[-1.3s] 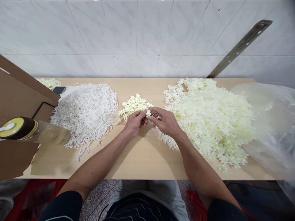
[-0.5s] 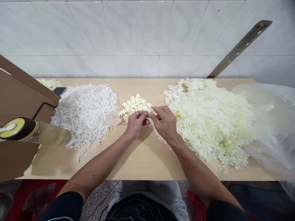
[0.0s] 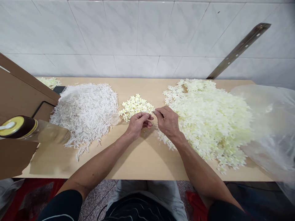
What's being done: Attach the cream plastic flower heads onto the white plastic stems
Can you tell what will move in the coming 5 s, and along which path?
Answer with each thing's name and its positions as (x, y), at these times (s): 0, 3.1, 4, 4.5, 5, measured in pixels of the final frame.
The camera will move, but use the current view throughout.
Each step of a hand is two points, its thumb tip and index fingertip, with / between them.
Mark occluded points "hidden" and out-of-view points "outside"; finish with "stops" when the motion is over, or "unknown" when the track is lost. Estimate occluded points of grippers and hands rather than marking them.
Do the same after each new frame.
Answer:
cream plastic flower head: (152, 114) (144, 97) hidden hidden hidden
left hand: (151, 113)/(151, 116) (153, 121)/(153, 124) (158, 126)/(155, 130) (159, 128)/(155, 132) (158, 126)/(153, 130)
right hand: (156, 111)/(153, 113) (133, 92)/(133, 93) (170, 117)/(167, 117) (171, 119)/(168, 119) (170, 119)/(165, 119)

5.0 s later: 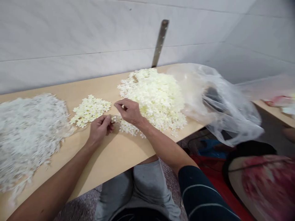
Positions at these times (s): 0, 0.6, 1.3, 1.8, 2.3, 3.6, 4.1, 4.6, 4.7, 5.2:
white plastic stem with cream flower heads: (114, 119) (109, 115) (109, 116) (109, 113) (107, 110) (111, 112) stops
left hand: (112, 116)/(112, 122) (107, 111)/(111, 120) (105, 110)/(111, 119) (107, 111)/(111, 118) (104, 111)/(109, 114) (108, 113)/(111, 116) (108, 113)/(109, 116) (105, 111)/(109, 116) stops
right hand: (118, 105)/(116, 107) (112, 113)/(110, 113) (112, 115)/(109, 113) (111, 114)/(109, 111) (110, 112)/(109, 110) (112, 107)/(114, 112) (113, 105)/(115, 108) (110, 110)/(111, 112) (110, 110)/(111, 112) (111, 108)/(113, 111)

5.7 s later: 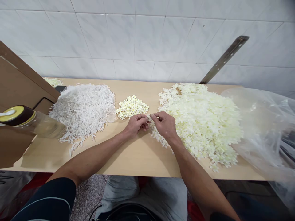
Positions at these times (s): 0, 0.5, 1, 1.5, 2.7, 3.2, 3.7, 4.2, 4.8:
right hand: (152, 115)/(152, 118) (157, 113)/(157, 116) (164, 111)/(163, 116) (154, 117)/(154, 114) (167, 115)/(168, 115) (151, 118)/(150, 116) (151, 118)/(150, 119) stops

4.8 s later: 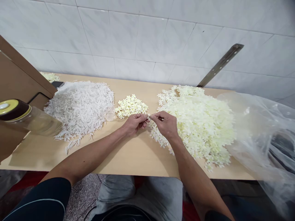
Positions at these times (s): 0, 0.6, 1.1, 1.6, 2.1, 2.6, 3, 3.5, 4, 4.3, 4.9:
right hand: (151, 116)/(152, 118) (156, 113)/(155, 116) (168, 115)/(167, 115) (151, 118)/(151, 116) (152, 116)/(151, 119) (161, 114)/(161, 116) (169, 112)/(167, 116) (168, 116)/(168, 116) (151, 118)/(150, 116) (151, 117)/(150, 118) (153, 115)/(152, 117)

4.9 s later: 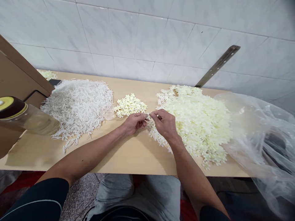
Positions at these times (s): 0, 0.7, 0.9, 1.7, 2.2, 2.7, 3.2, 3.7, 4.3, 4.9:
right hand: (152, 114)/(151, 116) (163, 117)/(164, 118) (162, 115)/(162, 114) (150, 116)/(149, 117) (152, 115)/(150, 118) (152, 114)/(152, 118) (159, 111)/(158, 114) (168, 116)/(167, 116) (150, 115)/(149, 114) (151, 114)/(150, 117)

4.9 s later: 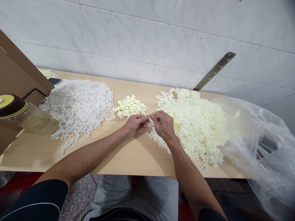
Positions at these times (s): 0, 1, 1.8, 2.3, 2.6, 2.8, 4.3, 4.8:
right hand: (152, 115)/(151, 119) (167, 115)/(167, 115) (150, 116)/(150, 118) (153, 115)/(153, 120) (154, 114)/(155, 120) unknown

